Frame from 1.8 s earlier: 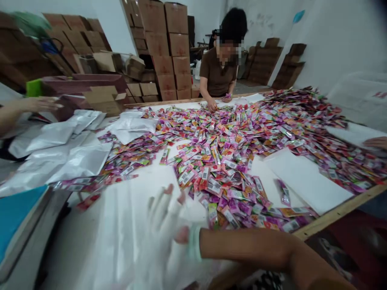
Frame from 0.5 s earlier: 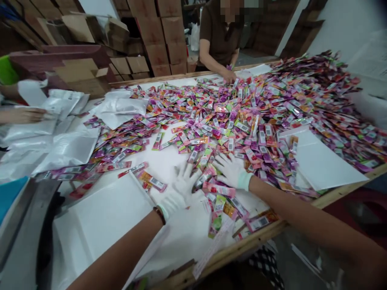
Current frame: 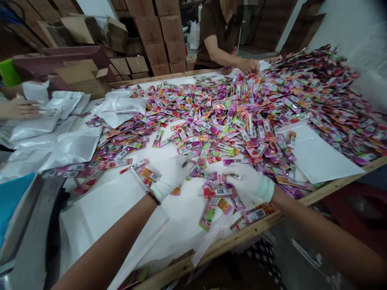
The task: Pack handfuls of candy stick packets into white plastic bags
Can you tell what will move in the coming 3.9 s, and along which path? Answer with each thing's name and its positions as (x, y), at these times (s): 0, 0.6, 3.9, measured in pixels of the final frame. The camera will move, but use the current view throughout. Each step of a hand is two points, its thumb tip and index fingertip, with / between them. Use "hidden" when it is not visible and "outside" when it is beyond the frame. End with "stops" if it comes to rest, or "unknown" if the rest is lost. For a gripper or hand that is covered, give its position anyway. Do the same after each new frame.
left hand: (190, 163)/(190, 165) (175, 159)/(169, 161) (192, 165)/(191, 162)
right hand: (226, 176)/(222, 176) (207, 173)/(207, 166) (216, 169)/(218, 165)

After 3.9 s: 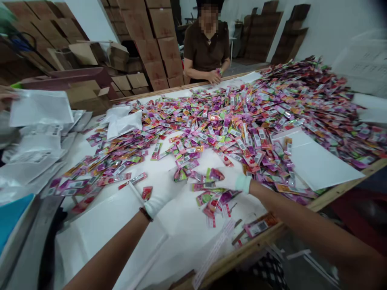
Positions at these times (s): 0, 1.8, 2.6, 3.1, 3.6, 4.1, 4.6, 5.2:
white plastic mailer bag: (109, 238) (109, 238) (109, 238) (109, 238) (113, 242) (167, 191) (151, 191) (148, 187)
handful of colorful candy stick packets: (213, 175) (219, 187) (175, 161) (180, 197) (192, 199) (218, 188) (185, 209) (192, 201)
left hand: (190, 177)/(189, 175) (204, 200)/(204, 197) (160, 170)/(160, 167) (142, 214)/(148, 212) (124, 270)/(132, 256) (186, 213)/(190, 205) (173, 198)/(178, 196) (184, 198)/(186, 195)
right hand: (215, 180)/(217, 176) (232, 190)/(225, 186) (183, 169)/(183, 163) (175, 203)/(174, 196) (186, 207)/(186, 205) (210, 197)/(208, 181) (191, 219)/(184, 199) (186, 212)/(185, 202)

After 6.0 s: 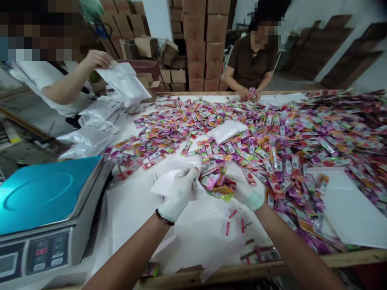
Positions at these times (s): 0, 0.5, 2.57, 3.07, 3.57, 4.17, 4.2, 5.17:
white plastic mailer bag: (172, 177) (199, 164) (197, 182) (200, 185) (203, 177) (203, 178) (203, 178) (172, 120)
handful of colorful candy stick packets: (218, 184) (223, 145) hidden hidden hidden hidden hidden hidden
left hand: (199, 170)/(196, 177) (197, 144)/(191, 153) (213, 204)/(217, 201) (219, 195)/(221, 184) unknown

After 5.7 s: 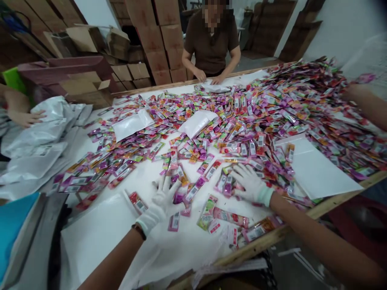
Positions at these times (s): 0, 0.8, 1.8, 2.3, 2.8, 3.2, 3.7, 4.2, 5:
handful of colorful candy stick packets: hidden hidden (172, 205) (173, 211) (174, 216) (162, 174) (160, 182) (204, 186) (210, 185)
left hand: (183, 202)/(178, 181) (186, 188)/(180, 186) (166, 212)/(168, 210) unknown
right hand: (232, 193)/(229, 174) (223, 162)/(217, 154) (214, 210)/(203, 210) (180, 180)/(183, 174) (207, 182)/(199, 177) (191, 157)/(193, 153) (228, 180)/(225, 172) (212, 198)/(208, 192) (223, 190)/(222, 186)

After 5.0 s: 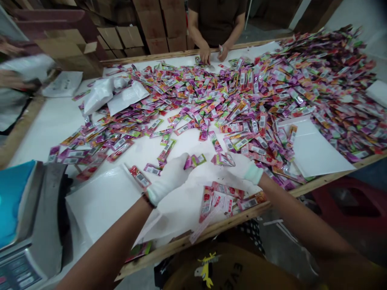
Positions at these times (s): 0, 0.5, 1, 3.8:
handful of colorful candy stick packets: (209, 161) (213, 187) (188, 191) (186, 164)
left hand: (193, 168)/(189, 168) (194, 192)/(197, 186) (181, 195)/(185, 187) (161, 172)/(170, 164)

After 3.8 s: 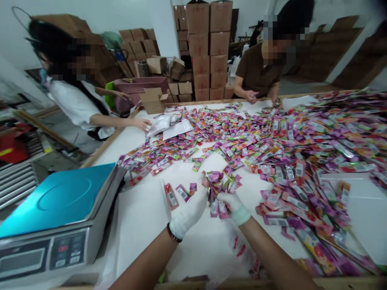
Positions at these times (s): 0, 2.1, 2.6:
white plastic mailer bag: (142, 226) hidden (187, 191)
handful of colorful candy stick packets: (219, 192) (219, 201) (219, 207)
right hand: (217, 196)/(215, 192) (224, 210)/(220, 198) (219, 208)/(213, 194)

